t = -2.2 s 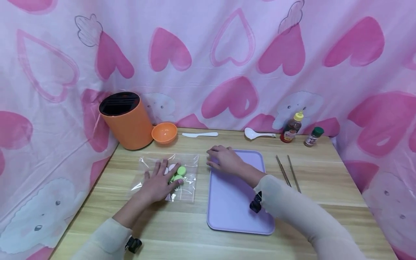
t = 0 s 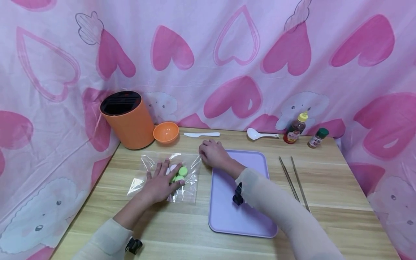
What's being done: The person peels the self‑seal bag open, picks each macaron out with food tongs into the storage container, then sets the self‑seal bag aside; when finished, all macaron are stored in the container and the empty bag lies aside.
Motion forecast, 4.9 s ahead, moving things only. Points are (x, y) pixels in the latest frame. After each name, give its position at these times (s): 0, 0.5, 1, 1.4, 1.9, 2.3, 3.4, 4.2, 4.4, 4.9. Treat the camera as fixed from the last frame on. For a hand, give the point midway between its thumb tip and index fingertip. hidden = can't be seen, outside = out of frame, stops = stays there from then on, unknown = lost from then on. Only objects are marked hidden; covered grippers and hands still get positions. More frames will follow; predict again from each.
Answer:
right hand: (202, 155) (205, 156) (206, 156) (197, 162) (194, 168) (195, 168) (193, 173) (198, 174) (195, 178) (197, 181)

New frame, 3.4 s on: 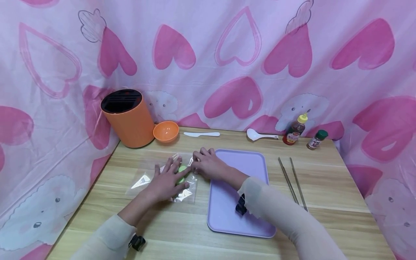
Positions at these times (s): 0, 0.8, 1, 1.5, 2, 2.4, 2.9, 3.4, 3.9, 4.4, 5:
right hand: (193, 172) (198, 173) (194, 178) (196, 181) (192, 186) (195, 189) (203, 193) (197, 183) (199, 182) unknown

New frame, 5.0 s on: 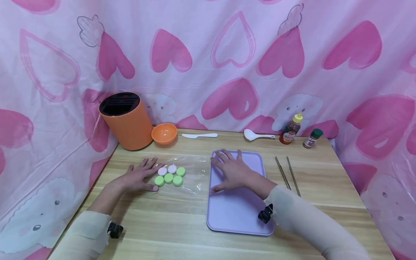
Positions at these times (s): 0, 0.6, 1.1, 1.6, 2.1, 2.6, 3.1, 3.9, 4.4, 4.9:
metal food tongs: (289, 181) (289, 181) (289, 181) (289, 181) (296, 190) (280, 174) (242, 175) (209, 176) stops
right hand: (211, 175) (253, 167) (278, 175) (288, 178) (292, 181) (276, 175) (244, 176) (215, 178) (208, 177) (211, 177)

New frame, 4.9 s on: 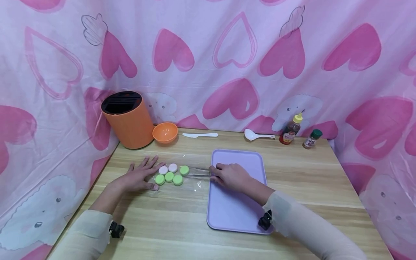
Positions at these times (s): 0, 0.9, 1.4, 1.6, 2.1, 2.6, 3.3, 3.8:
metal food tongs: (209, 173) (244, 169) (245, 169) (245, 169) (235, 170) (216, 179) (205, 181) (212, 177)
green macaron: (184, 170) (218, 161) stops
green macaron: (178, 180) (178, 180) (178, 180) (178, 180) (178, 180) (178, 180) (178, 180) (185, 176)
right hand: (212, 177) (244, 172) (246, 172) (246, 172) (237, 173) (218, 182) (208, 185) (215, 181)

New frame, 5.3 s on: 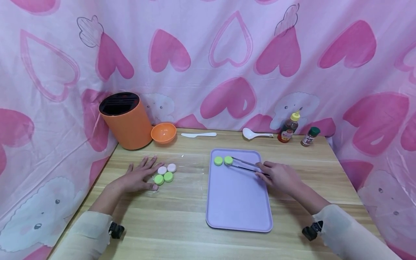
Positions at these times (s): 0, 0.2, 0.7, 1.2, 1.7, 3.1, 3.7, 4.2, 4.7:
metal food tongs: (254, 169) (253, 170) (254, 169) (248, 168) (228, 173) (195, 178) (196, 178) (205, 175) (224, 170)
green macaron: (168, 176) (168, 176) (168, 176) (168, 176) (168, 176) (168, 176) (168, 176) (179, 174) (197, 165)
right hand: (257, 172) (256, 173) (257, 173) (250, 171) (231, 176) (198, 181) (197, 180) (208, 179) (226, 173)

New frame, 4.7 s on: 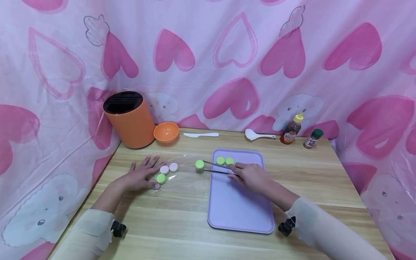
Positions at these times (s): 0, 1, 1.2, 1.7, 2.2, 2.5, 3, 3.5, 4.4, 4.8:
metal food tongs: (226, 170) (262, 169) (264, 171) (264, 171) (264, 171) (252, 171) (226, 176) (210, 175) (199, 171) (200, 171)
green macaron: (200, 165) (237, 160) stops
right hand: (229, 173) (267, 175) (268, 176) (268, 177) (268, 175) (256, 175) (230, 179) (212, 179) (200, 173) (199, 173)

